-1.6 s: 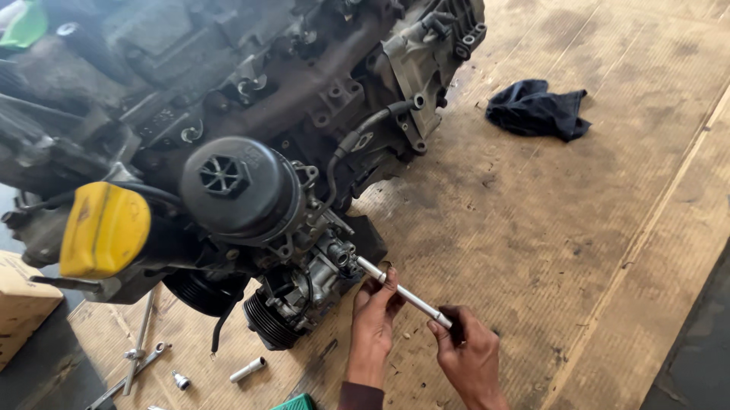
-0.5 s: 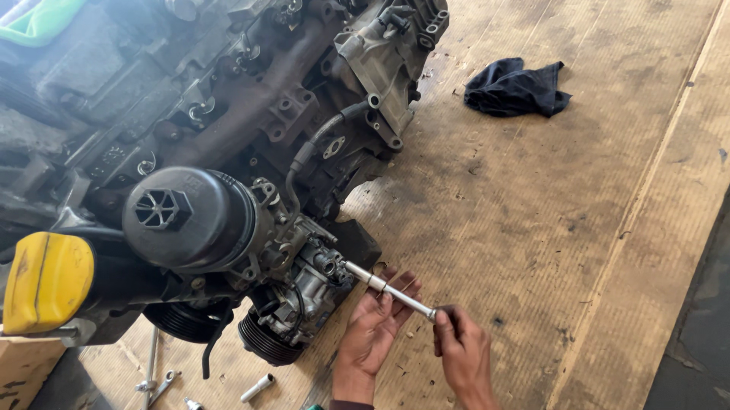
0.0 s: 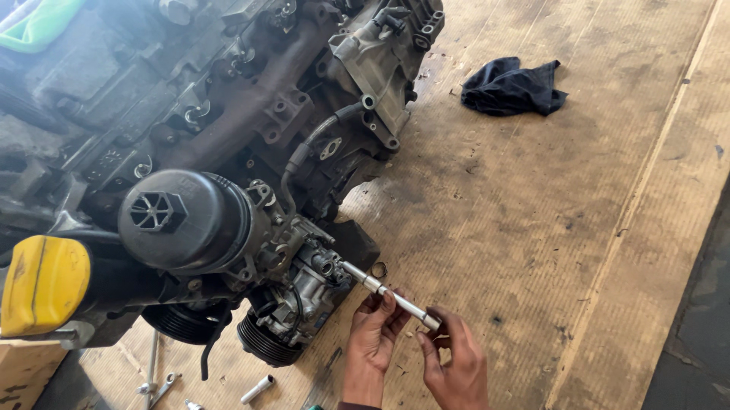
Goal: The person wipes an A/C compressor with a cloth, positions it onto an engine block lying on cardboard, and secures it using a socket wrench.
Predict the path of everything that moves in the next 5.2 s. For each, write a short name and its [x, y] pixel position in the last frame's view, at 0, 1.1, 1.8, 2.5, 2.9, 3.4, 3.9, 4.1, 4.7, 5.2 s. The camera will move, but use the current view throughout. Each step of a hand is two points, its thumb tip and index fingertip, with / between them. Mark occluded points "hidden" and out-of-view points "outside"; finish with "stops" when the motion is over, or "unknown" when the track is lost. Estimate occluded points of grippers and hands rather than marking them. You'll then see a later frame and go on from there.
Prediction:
chrome extension bar with deep socket: [391, 295] [374, 295] [380, 298] stops
left hand: [389, 297]/[388, 293] [370, 288]/[386, 280] [365, 288]/[380, 288] [355, 284]/[371, 282] [355, 277]/[372, 277] [359, 279]/[378, 274] [358, 282]/[373, 276] [356, 281]/[370, 279] [360, 284]/[376, 277] [365, 289]/[378, 280]
right hand: [421, 331]/[434, 311] [402, 334]/[400, 298] [401, 334]/[398, 301] [395, 326]/[395, 298] [404, 333]/[397, 291] [410, 327]/[405, 302] [404, 328]/[398, 297] [401, 314]/[391, 300] [405, 324]/[400, 308] [401, 317]/[404, 291]

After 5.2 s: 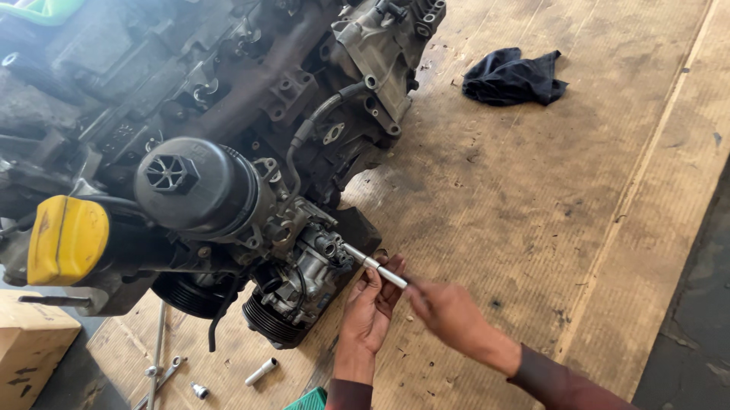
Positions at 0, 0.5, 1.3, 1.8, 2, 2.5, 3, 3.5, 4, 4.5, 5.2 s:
left hand: [371, 269]/[384, 261] [368, 273]/[379, 265] [373, 271]/[382, 258] [375, 274]/[382, 259] [376, 270]/[382, 257] [374, 271]/[381, 257] [372, 266]/[378, 263] [371, 264]/[378, 255] [372, 265]/[379, 255] [375, 266]/[380, 256] [384, 256]/[386, 253]
right hand: [407, 293]/[409, 270] [411, 308]/[399, 271] [410, 286]/[408, 272] [407, 298]/[409, 272] [413, 283]/[407, 295] [411, 296]/[408, 272] [404, 298]/[400, 270] [408, 304]/[412, 269] [414, 291]/[406, 288] [415, 286]/[412, 297] [413, 280]/[409, 273]

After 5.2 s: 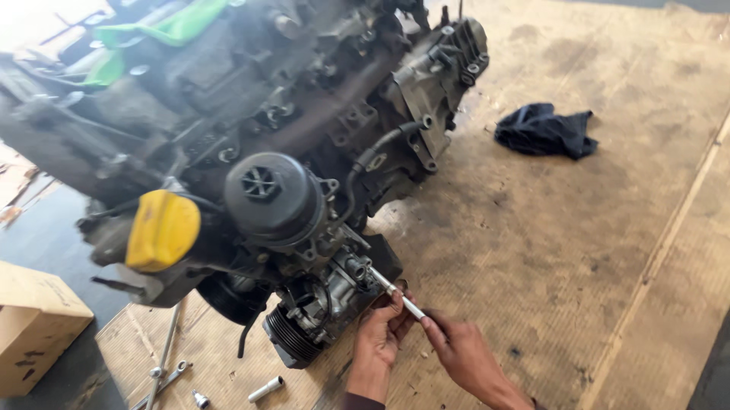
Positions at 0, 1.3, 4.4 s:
chrome extension bar with deep socket: [403, 298] [373, 342] hidden
steel sliding T-handle bar: [167, 348] [167, 348] outside
left hand: [399, 294]/[401, 291] [356, 326]/[373, 315] outside
right hand: [426, 323]/[422, 315] [384, 365]/[390, 348] [410, 393]/[415, 379]

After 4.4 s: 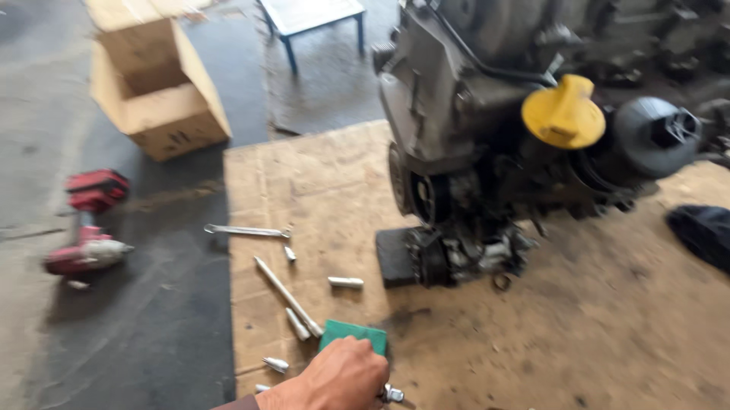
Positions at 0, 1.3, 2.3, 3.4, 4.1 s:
chrome extension bar with deep socket: hidden outside [560, 394] [540, 334] [519, 349]
steel sliding T-handle bar: [386, 393] [510, 395] [488, 403] hidden outside
left hand: [368, 392]/[362, 385] [506, 392]/[516, 386] outside outside/[532, 404] [518, 363]/[541, 396]
right hand: [463, 391]/[470, 382] outside outside/[604, 400] outside/[627, 399] outside

